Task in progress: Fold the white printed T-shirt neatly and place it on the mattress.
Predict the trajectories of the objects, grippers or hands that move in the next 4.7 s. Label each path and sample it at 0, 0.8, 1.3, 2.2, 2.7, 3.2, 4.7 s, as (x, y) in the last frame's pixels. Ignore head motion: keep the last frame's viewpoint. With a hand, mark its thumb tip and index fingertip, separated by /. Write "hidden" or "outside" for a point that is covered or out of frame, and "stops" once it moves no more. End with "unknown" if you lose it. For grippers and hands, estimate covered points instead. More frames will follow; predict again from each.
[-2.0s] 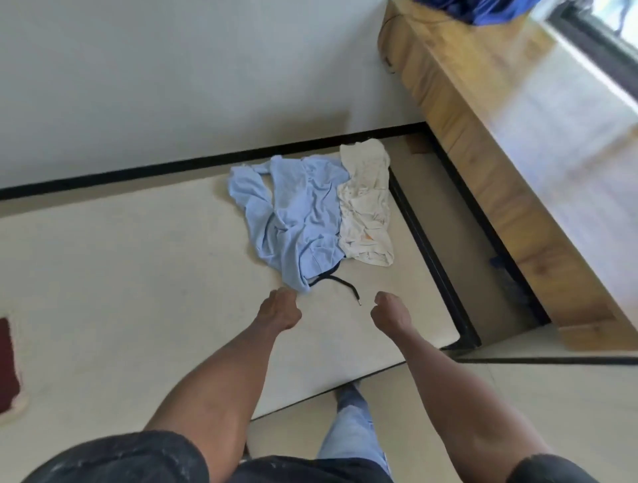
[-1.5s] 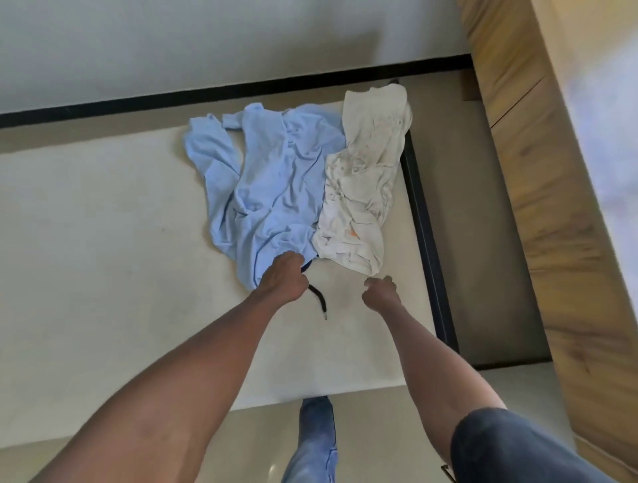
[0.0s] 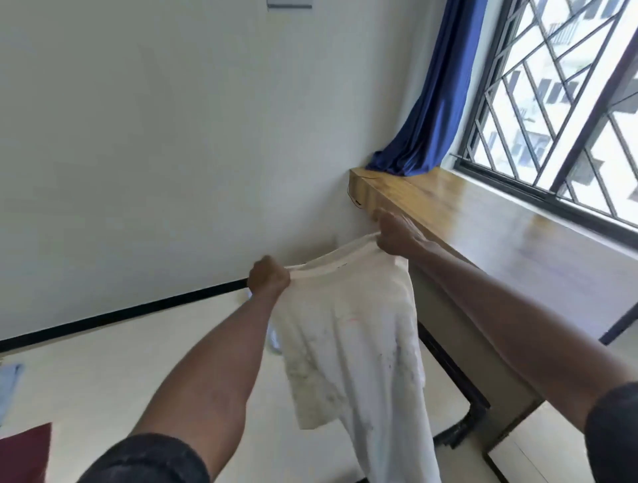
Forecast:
white printed T-shirt: (359, 344) (297, 290) (299, 360) (204, 344) (200, 366) (158, 386) (124, 399)
left hand: (281, 270)/(272, 271) (204, 223)/(206, 221) (289, 299)/(284, 269) (171, 292)/(169, 279) (48, 232)/(93, 243) outside/(5, 284) outside
right hand: (385, 238)/(377, 229) (389, 256)/(393, 250) (245, 264)/(264, 275) (122, 249)/(141, 255) (198, 388)/(221, 383) (171, 447)/(162, 461) (151, 317)/(151, 323)

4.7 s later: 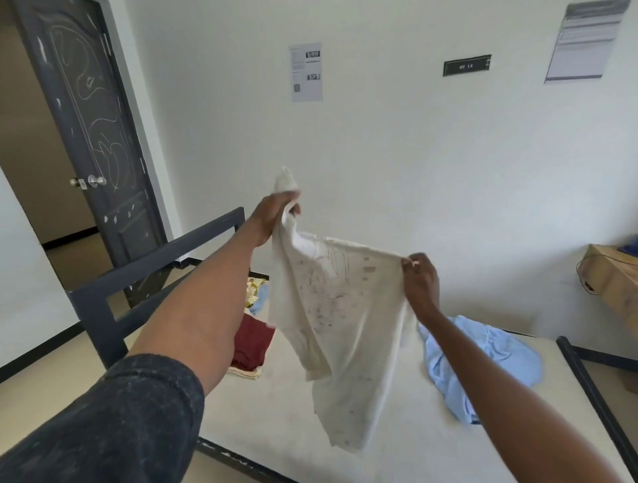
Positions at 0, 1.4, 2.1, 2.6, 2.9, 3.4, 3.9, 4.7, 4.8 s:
white printed T-shirt: (344, 319) (405, 338) (382, 353) (352, 350) (345, 335) (369, 302) (368, 268) (333, 387) (330, 396)
left hand: (303, 193)/(299, 210) (373, 264)/(379, 258) (340, 274)/(343, 268) (319, 286)/(311, 286) (317, 276)/(306, 279) (327, 265)/(320, 265) (326, 242)/(323, 235) (268, 444)/(261, 459) (261, 471)/(260, 472)
right hand: (407, 261)/(405, 265) (541, 325)/(536, 319) (458, 338)/(472, 355) (454, 318)/(444, 308) (436, 320)/(437, 318) (416, 272)/(420, 280) (434, 263)/(432, 262) (407, 476)/(401, 466) (401, 478)/outside

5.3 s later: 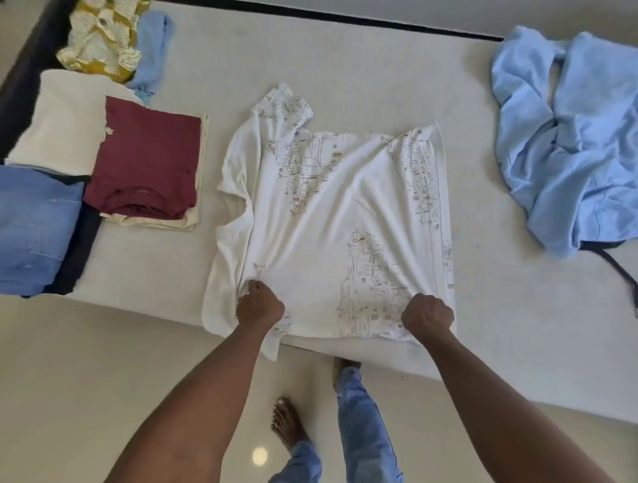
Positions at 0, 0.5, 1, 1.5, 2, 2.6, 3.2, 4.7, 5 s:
white printed T-shirt: (334, 234) (343, 233) (345, 227) (341, 229) (339, 225) (333, 222) (333, 243) (315, 227) (323, 223)
left hand: (276, 300)/(258, 284) (359, 188)/(358, 172) (363, 150)/(364, 139) (339, 163)/(339, 147) (339, 161)/(330, 137) (367, 217)/(365, 211) (284, 318)/(281, 302) (239, 189)/(238, 174) (253, 149)/(240, 135)
right hand: (419, 310)/(416, 307) (425, 194)/(421, 178) (441, 147)/(441, 149) (452, 143)/(457, 144) (460, 127)/(463, 128) (441, 217)/(450, 223) (408, 325)/(410, 287) (294, 122)/(287, 111) (295, 111)/(299, 106)

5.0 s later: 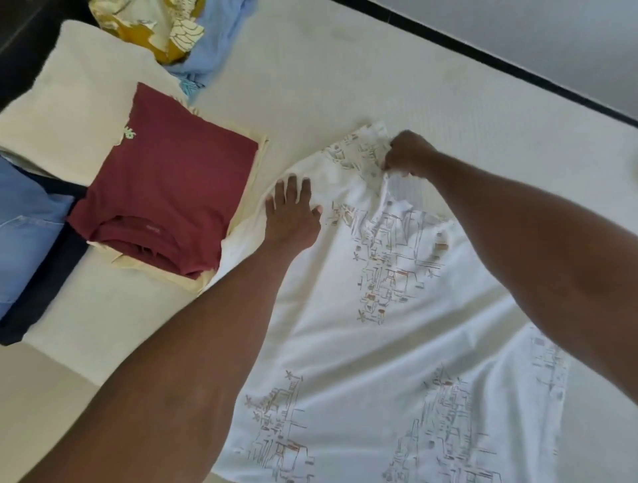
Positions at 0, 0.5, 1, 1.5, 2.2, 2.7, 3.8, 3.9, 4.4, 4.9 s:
white printed T-shirt: (384, 334) (393, 347) (385, 350) (385, 386) (408, 413) (405, 324) (386, 310) (388, 310) stops
left hand: (317, 205)/(303, 178) (319, 209)/(300, 184) (341, 364)/(336, 326) outside/(309, 476) (217, 479)/(223, 452) (267, 287)/(270, 267) (234, 300)/(217, 311) (234, 338)/(210, 331) (179, 313)/(186, 309) (192, 349)/(193, 310)
right hand: (387, 168)/(394, 162) (397, 227)/(410, 195) (474, 449)/(501, 419) outside outside (505, 404)/(492, 370) (301, 320)/(303, 311) (276, 342)/(286, 339) (293, 377)/(294, 378) (356, 379)/(378, 363)

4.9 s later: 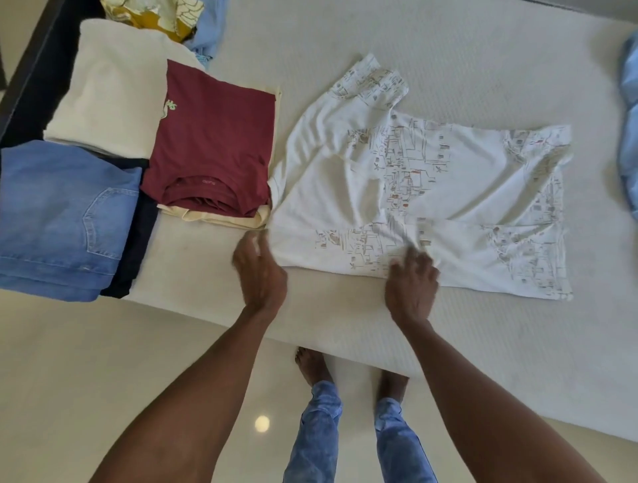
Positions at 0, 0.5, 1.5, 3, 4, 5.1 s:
white printed T-shirt: (417, 199) (415, 199) (423, 192) (425, 202) (416, 202) (422, 231)
left hand: (268, 266)/(262, 234) (361, 252)/(352, 221) (298, 183)/(300, 180) (400, 254)/(391, 228) (406, 117)/(408, 115) (385, 262)/(395, 249)
right hand: (399, 261)/(413, 249) (504, 266)/(537, 264) (409, 205)/(408, 202) (466, 267)/(479, 247) (559, 140)/(551, 133) (547, 261)/(542, 246)

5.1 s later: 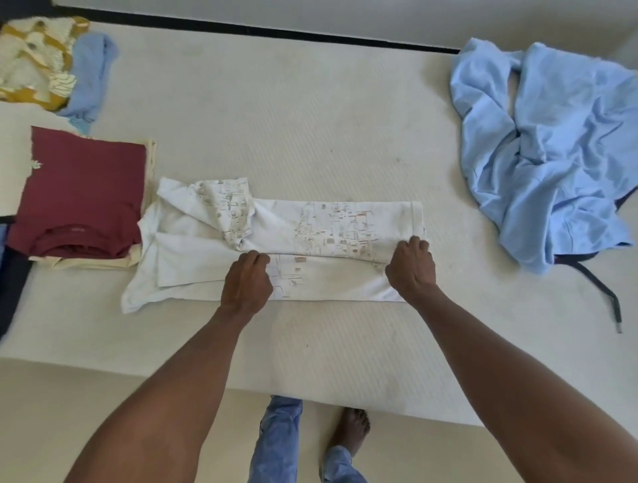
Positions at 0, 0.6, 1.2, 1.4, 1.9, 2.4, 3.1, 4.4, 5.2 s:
white printed T-shirt: (284, 249) (282, 248) (255, 240) (268, 245) (267, 247) (261, 243) (282, 249) (274, 241) (188, 251)
left hand: (254, 282)/(263, 269) (182, 240)/(191, 239) (173, 234)/(186, 241) (178, 251)/(179, 246) (161, 282)/(154, 256) (179, 222)/(175, 205) (317, 270)/(306, 237) (342, 244)/(366, 238) (145, 276)/(140, 274)
right hand: (401, 262)/(399, 248) (227, 191)/(257, 190) (176, 244)/(181, 247) (205, 259)/(205, 261) (220, 278)/(237, 263) (203, 234)/(216, 219) (355, 257)/(364, 238) (375, 174)/(369, 181) (152, 204)/(156, 205)

